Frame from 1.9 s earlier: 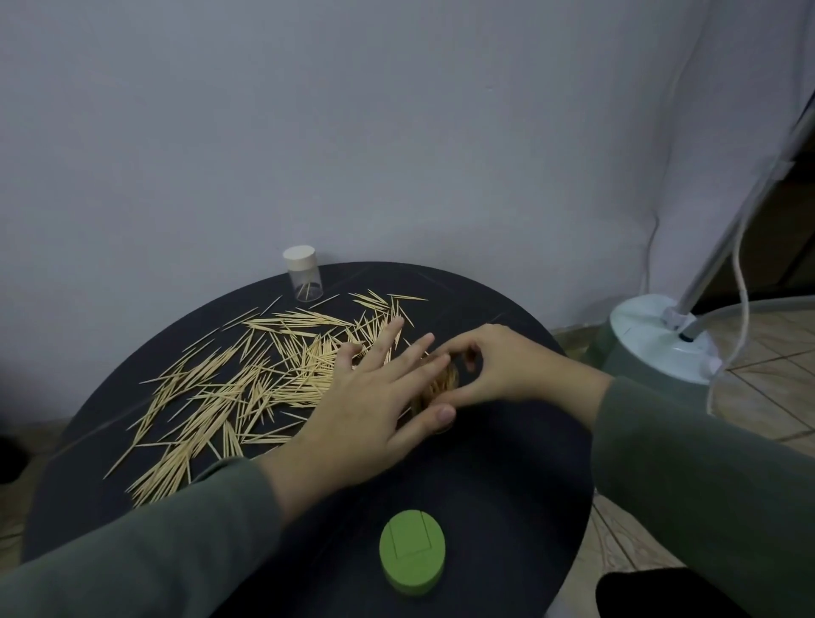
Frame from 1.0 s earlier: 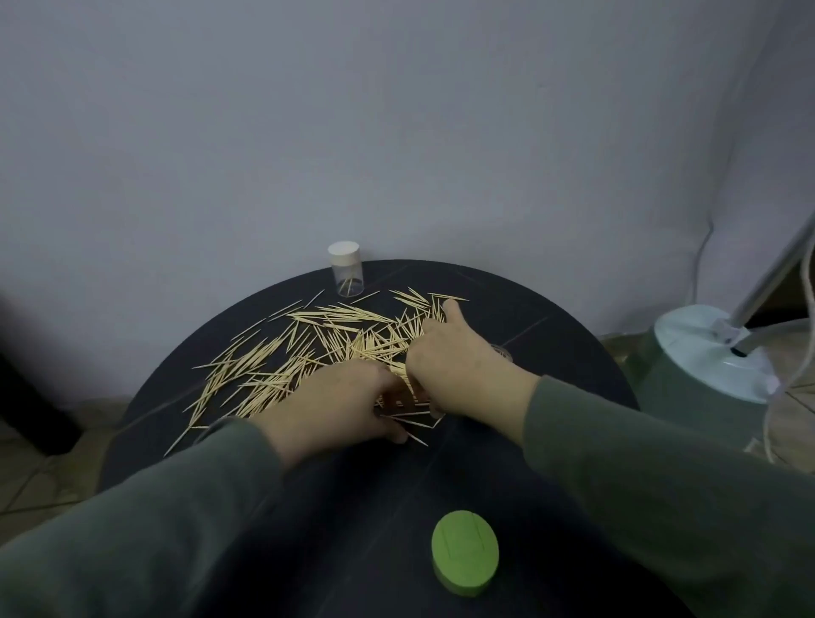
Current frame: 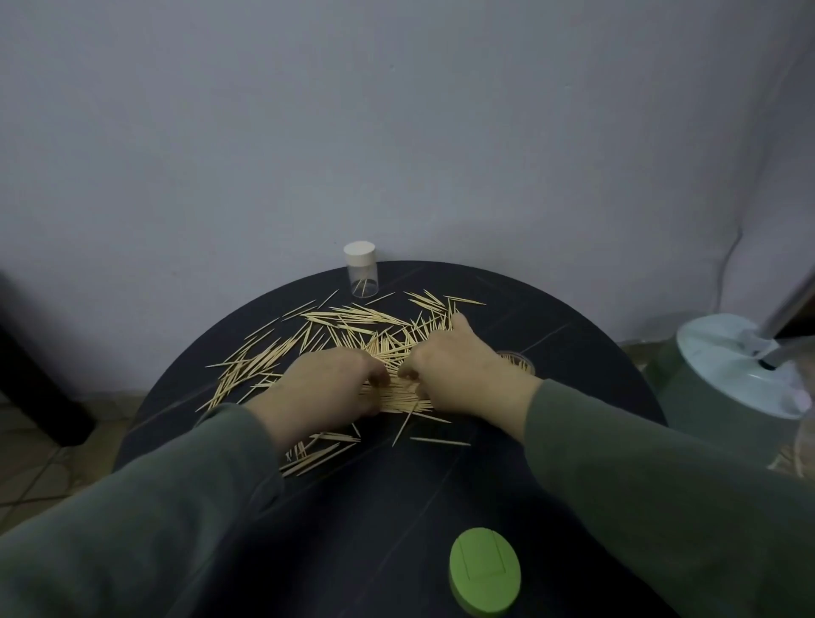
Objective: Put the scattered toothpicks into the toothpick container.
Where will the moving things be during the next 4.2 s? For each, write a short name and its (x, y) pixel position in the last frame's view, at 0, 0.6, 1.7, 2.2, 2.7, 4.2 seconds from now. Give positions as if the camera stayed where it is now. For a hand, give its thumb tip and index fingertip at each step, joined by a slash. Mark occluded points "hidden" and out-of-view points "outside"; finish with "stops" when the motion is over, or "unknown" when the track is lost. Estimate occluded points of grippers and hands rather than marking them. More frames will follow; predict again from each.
bunch of wooden toothpicks: (396, 395) (396, 402) (396, 389) (398, 366) (401, 374) (517, 337)
left hand: (384, 400)/(396, 372) (384, 398)/(395, 379) (381, 388)/(382, 384) (373, 362)/(372, 362) (382, 360)/(379, 361) (503, 329)/(513, 317)
right hand: (410, 385)/(399, 372) (430, 481)/(384, 378) (422, 370)/(430, 379) (426, 354)/(432, 355) (427, 363)/(435, 368) (513, 349)/(502, 340)

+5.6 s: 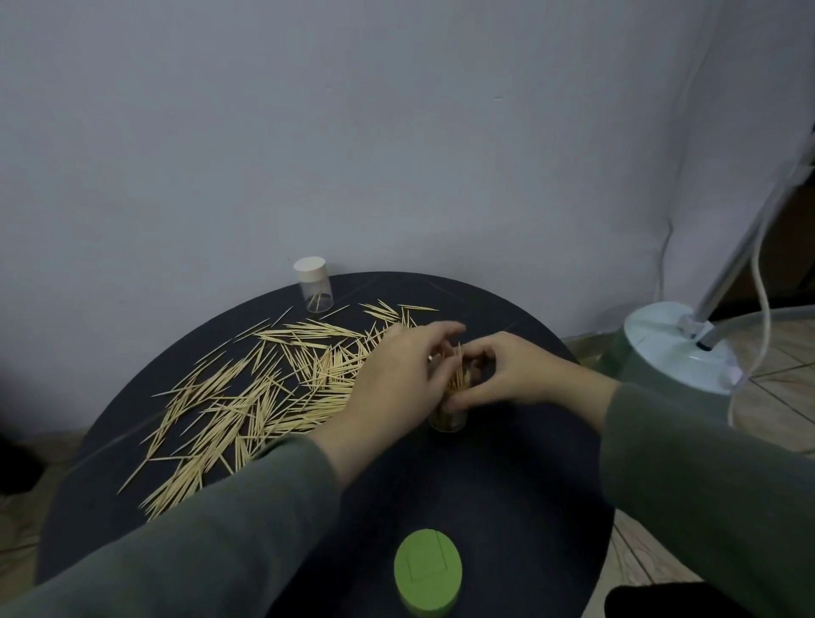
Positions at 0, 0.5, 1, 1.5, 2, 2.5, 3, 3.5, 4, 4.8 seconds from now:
bunch of wooden toothpicks: hidden hidden hidden hidden (344, 407) (338, 403) (338, 369) (339, 359) (334, 360) (421, 306)
left hand: (460, 351)/(467, 317) (454, 400)/(448, 334) (479, 417)/(469, 351) (419, 353)/(421, 322) (337, 417)/(340, 391) (329, 402)/(333, 393) (328, 367)/(322, 374) (333, 356)/(330, 361) (324, 360)/(324, 365) (409, 293)/(418, 285)
right hand: (439, 410)/(429, 379) (442, 405)/(429, 370) (444, 409)/(442, 388) (425, 397)/(411, 337) (362, 396)/(363, 385) (365, 383)/(371, 390) (373, 359)/(376, 370) (359, 357)/(378, 377) (351, 368)/(369, 379) (427, 305)/(419, 295)

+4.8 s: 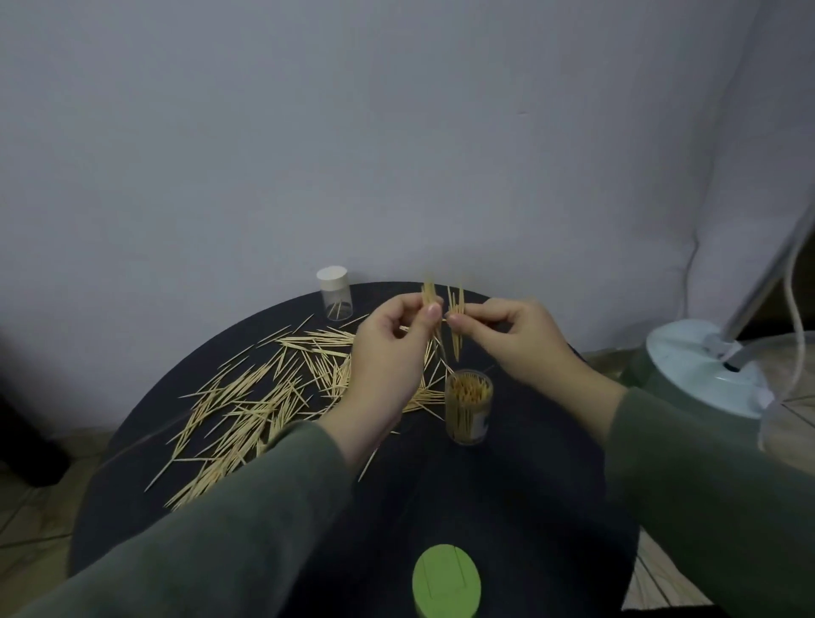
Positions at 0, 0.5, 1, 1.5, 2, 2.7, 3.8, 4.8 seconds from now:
bunch of wooden toothpicks: (444, 319) (465, 349) (467, 373) (469, 383) hidden hidden hidden hidden
left hand: (433, 305)/(442, 298) (459, 341)/(463, 333) (460, 374)/(458, 367) (452, 363)/(458, 336) (490, 394)/(484, 347) (485, 397)/(483, 367) (384, 446)/(370, 412) (355, 413)/(362, 400)
right hand: (449, 318)/(441, 308) (468, 355)/(460, 345) (470, 377)/(466, 373) (474, 404)/(454, 351) (471, 405)/(459, 379) (469, 402)/(456, 373) (415, 387)/(416, 374) (387, 401)/(395, 394)

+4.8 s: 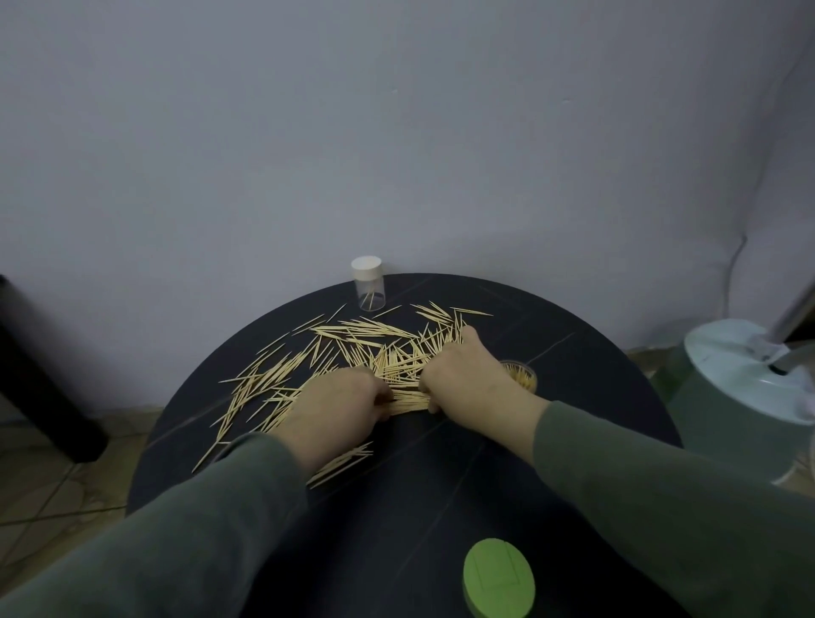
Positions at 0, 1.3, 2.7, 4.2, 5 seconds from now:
bunch of wooden toothpicks: (406, 401) (402, 389) (514, 344) (509, 381) (506, 380)
left hand: (393, 403)/(399, 390) (388, 388)/(388, 384) (509, 360)/(511, 358) (518, 346)/(520, 344) (498, 358)/(512, 330)
right hand: (426, 392)/(433, 385) (435, 379)/(440, 383) (518, 336)/(510, 323) (504, 383)/(498, 348) (492, 407)/(485, 367)

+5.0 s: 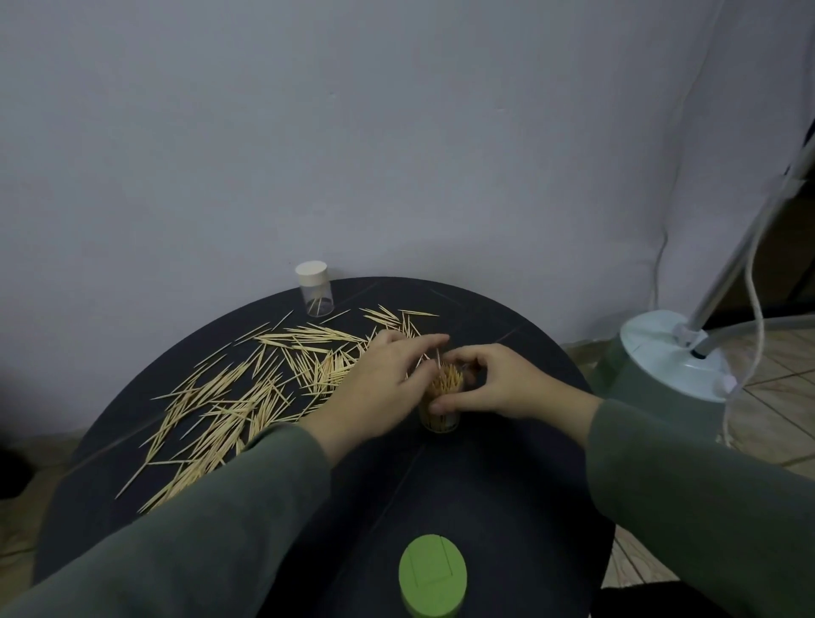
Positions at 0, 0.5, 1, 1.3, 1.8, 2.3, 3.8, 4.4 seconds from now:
bunch of wooden toothpicks: hidden hidden hidden hidden (342, 406) (340, 402) (336, 358) (383, 293)
bunch of wooden toothpicks: hidden hidden hidden hidden hidden (359, 399) (390, 333) (432, 290)
left hand: (435, 357)/(450, 329) (432, 394)/(431, 354) (447, 405)/(449, 358) (425, 377)/(431, 341) (351, 421)/(350, 377) (340, 398)/(343, 391) (331, 352)/(334, 356) (385, 301)/(391, 298)
right hand: (431, 406)/(426, 367) (433, 405)/(426, 365) (429, 402)/(424, 366) (428, 399)/(426, 343) (379, 397)/(376, 377) (371, 386)/(379, 387) (390, 325)/(382, 330) (427, 301)/(416, 304)

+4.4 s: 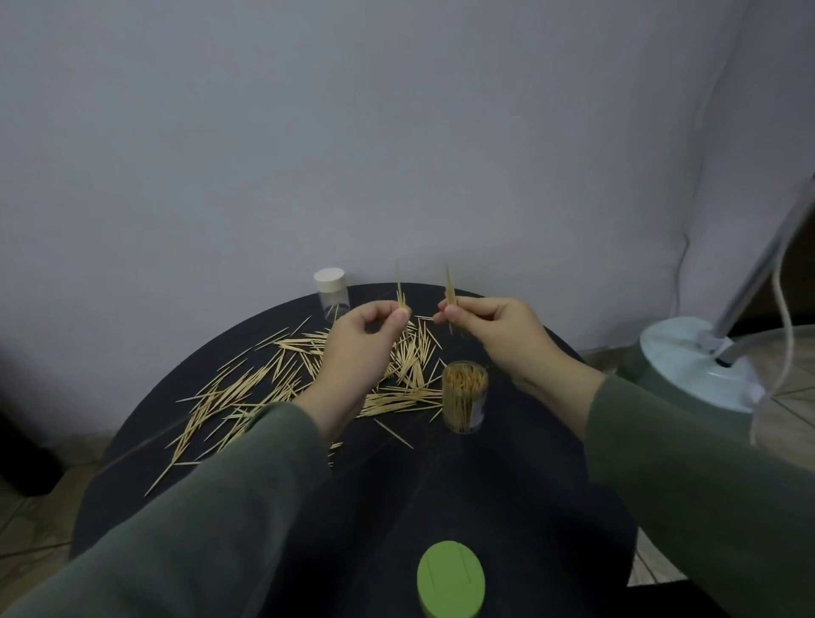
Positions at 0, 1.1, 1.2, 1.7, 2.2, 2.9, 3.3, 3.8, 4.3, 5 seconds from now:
bunch of wooden toothpicks: (401, 299) (456, 359) (457, 361) (458, 377) hidden hidden hidden hidden hidden hidden
bunch of wooden toothpicks: (450, 297) (470, 361) (472, 363) (475, 373) hidden hidden hidden hidden hidden hidden
left hand: (403, 308)/(408, 305) (463, 357)/(463, 352) (462, 362)/(461, 355) (470, 370)/(458, 343) (475, 394)/(482, 359) (472, 406)/(474, 378) (480, 422)/(475, 370) (473, 411)/(471, 370) (417, 365)/(423, 349) (377, 410)/(380, 404)
right hand: (444, 308)/(433, 311) (460, 369)/(455, 362) (465, 366)/(456, 361) (466, 398)/(454, 352) (463, 398)/(459, 383) (463, 402)/(450, 377) (458, 405)/(450, 379) (466, 411)/(464, 384) (445, 371)/(434, 340) (418, 382)/(428, 381)

